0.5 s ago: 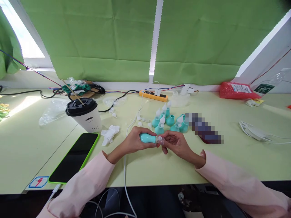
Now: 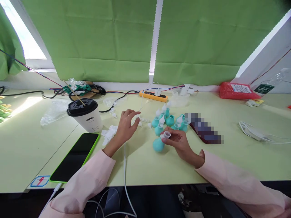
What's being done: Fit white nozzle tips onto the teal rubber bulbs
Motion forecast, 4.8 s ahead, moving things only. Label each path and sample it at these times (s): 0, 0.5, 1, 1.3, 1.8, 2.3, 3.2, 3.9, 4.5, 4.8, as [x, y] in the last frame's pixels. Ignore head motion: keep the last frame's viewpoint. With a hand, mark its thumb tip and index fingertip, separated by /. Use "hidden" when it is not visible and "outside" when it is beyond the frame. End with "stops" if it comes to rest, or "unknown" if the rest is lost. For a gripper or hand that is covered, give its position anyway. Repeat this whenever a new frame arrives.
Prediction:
teal rubber bulb: [159, 145] [162, 148] [166, 147] [166, 147] [166, 151] [165, 148] [167, 145] [167, 154] [170, 141] [167, 137]
clear plastic connector: [165, 136] [161, 135] [159, 136] [159, 137] [159, 139] [158, 139] [159, 139] [159, 142] [163, 135] [169, 131]
white nozzle tip: [140, 124] [139, 124] [151, 126] [154, 130] [154, 133] [154, 134] [155, 135] [155, 137] [161, 129] [170, 126]
left hand: [140, 120]/[143, 115] [137, 126]/[140, 124] [152, 129]/[153, 126] [154, 132]/[154, 132] [153, 133]/[156, 129] [155, 134]/[154, 133] [156, 134]/[155, 141] [155, 137]/[156, 146] [151, 125]/[155, 127] [139, 124]/[146, 117]
right hand: [162, 140]/[165, 139] [161, 139]/[154, 134] [158, 141]/[159, 138] [158, 141]/[157, 138] [158, 140]/[157, 140] [157, 142]/[156, 138] [158, 144]/[160, 141] [158, 144]/[160, 141] [162, 140]/[158, 126] [165, 134]/[170, 125]

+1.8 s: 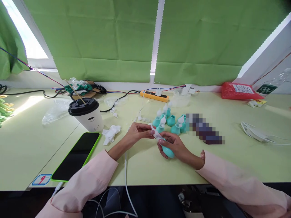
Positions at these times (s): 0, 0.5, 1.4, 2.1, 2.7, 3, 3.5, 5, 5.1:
teal rubber bulb: [167, 151] [167, 148] [168, 145] [168, 154] [171, 141] [169, 137] [167, 139] [166, 140] [167, 137]
clear plastic connector: [161, 139] [159, 138] [161, 139] [160, 142] [165, 135] [170, 130] stops
white nozzle tip: [155, 133] [155, 134] [156, 135] [156, 137] [162, 129] [171, 126] [171, 129] stops
clear plastic connector: [146, 119] [146, 119] [146, 119] [146, 119] [146, 119] [146, 119] [146, 119] [148, 124] [154, 126]
left hand: [155, 133]/[157, 129] [156, 134]/[156, 132] [157, 134]/[156, 141] [156, 136]/[157, 145] [152, 125]/[157, 127] [140, 124]/[147, 117] [134, 124]/[136, 120] [149, 124]/[149, 124] [151, 128]/[152, 129]
right hand: [159, 140]/[158, 140] [158, 142]/[157, 138] [159, 144]/[161, 140] [160, 144]/[161, 141] [163, 140]/[159, 126] [166, 134]/[171, 125] [166, 133]/[167, 128] [167, 138]/[175, 125] [168, 142]/[179, 132]

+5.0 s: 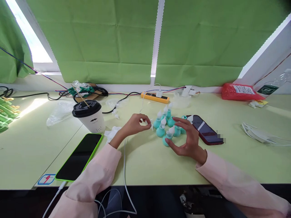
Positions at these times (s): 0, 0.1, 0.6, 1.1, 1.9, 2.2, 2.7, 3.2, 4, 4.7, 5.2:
clear plastic connector: [149, 125] [155, 127] [156, 147] [158, 144] [157, 143] [158, 143] [158, 143] [158, 142] [160, 143] [160, 141] [159, 139]
left hand: [150, 125]/[150, 125] [152, 130]/[152, 130] [154, 145]/[155, 146] [154, 143]/[157, 143] [156, 142]/[158, 142] [156, 143]/[158, 142] [157, 143]/[158, 141] [159, 148]/[162, 141] [162, 146]/[158, 144] [160, 143]/[162, 139] [162, 145]/[164, 132]
right hand: [167, 139]/[175, 126] [168, 142]/[179, 133] [160, 153]/[156, 144] [160, 148]/[159, 145] [159, 147]/[158, 144] [159, 147]/[158, 144] [159, 147]/[158, 143] [162, 144]/[161, 143] [162, 144]/[161, 148] [163, 142]/[162, 144] [164, 142]/[161, 141]

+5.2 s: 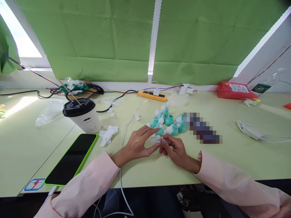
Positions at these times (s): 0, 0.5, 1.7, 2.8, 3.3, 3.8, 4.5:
clear plastic connector: [156, 139] [154, 138] [154, 139] [152, 131] [151, 131] [151, 131] [146, 126]
teal rubber bulb: [181, 118] [181, 118] [181, 118] [181, 118] [181, 118] [181, 118] [199, 112]
left hand: [159, 145]/[161, 132] [160, 139]/[157, 147] [159, 139]/[157, 143] [156, 133]/[154, 131] [156, 132]/[155, 130] [155, 132]/[155, 131] [150, 126]/[150, 130]
right hand: [161, 142]/[158, 141] [160, 145]/[157, 139] [159, 145]/[158, 137] [184, 114]/[181, 111] [199, 100]/[190, 101] [197, 102]/[182, 112] [198, 113]/[217, 103]

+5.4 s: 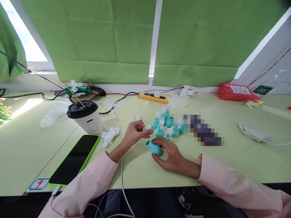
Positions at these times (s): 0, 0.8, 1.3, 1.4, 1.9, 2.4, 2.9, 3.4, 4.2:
clear plastic connector: [147, 129] [148, 142] [150, 143] [150, 144] [151, 145] [149, 144] [148, 143] [147, 143] [156, 138]
teal rubber bulb: [154, 148] [159, 147] [160, 147] [160, 147] [160, 147] [160, 149] [160, 147] [160, 148] [165, 145]
left hand: [153, 131]/[146, 131] [149, 128]/[146, 144] [149, 133]/[148, 142] [150, 133]/[148, 144] [149, 135]/[147, 147] [151, 137]/[149, 146] [146, 125]/[152, 123] [145, 133]/[151, 130] [150, 127]/[152, 128]
right hand: [155, 154]/[153, 143] [157, 153]/[155, 142] [153, 151]/[152, 142] [153, 151]/[152, 142] [152, 153]/[152, 143] [152, 154]/[152, 146] [153, 151]/[153, 145] [153, 151]/[152, 144] [158, 146]/[163, 144]

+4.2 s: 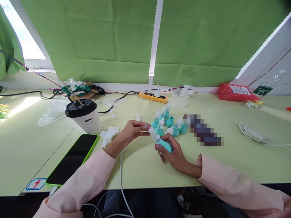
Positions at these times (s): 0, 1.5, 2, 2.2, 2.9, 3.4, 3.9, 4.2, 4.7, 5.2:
clear plastic connector: [156, 137] [159, 137] [158, 137] [158, 137] [156, 136] [145, 127] stops
teal rubber bulb: [165, 145] [167, 145] [166, 145] [166, 146] [162, 144] [144, 134] stops
white nozzle tip: [151, 131] [155, 132] [155, 133] [155, 133] [154, 132] [145, 123] stops
white nozzle tip: [138, 118] [138, 118] [138, 118] [138, 118] [138, 118] [138, 118] [138, 118] [137, 117] [136, 115] [134, 114]
left hand: [149, 127]/[151, 128] [154, 129]/[156, 133] [155, 132]/[158, 136] [155, 132]/[159, 137] [153, 129]/[156, 134] [148, 124]/[149, 123] [136, 117]/[141, 112] [138, 123]/[144, 118] [140, 123]/[141, 119] [137, 113]/[134, 119]
right hand: [158, 146]/[163, 144] [158, 144]/[163, 142] [158, 145]/[164, 143] [159, 145]/[164, 144] [155, 148]/[158, 140] [153, 156]/[154, 143] [154, 156]/[154, 148] stops

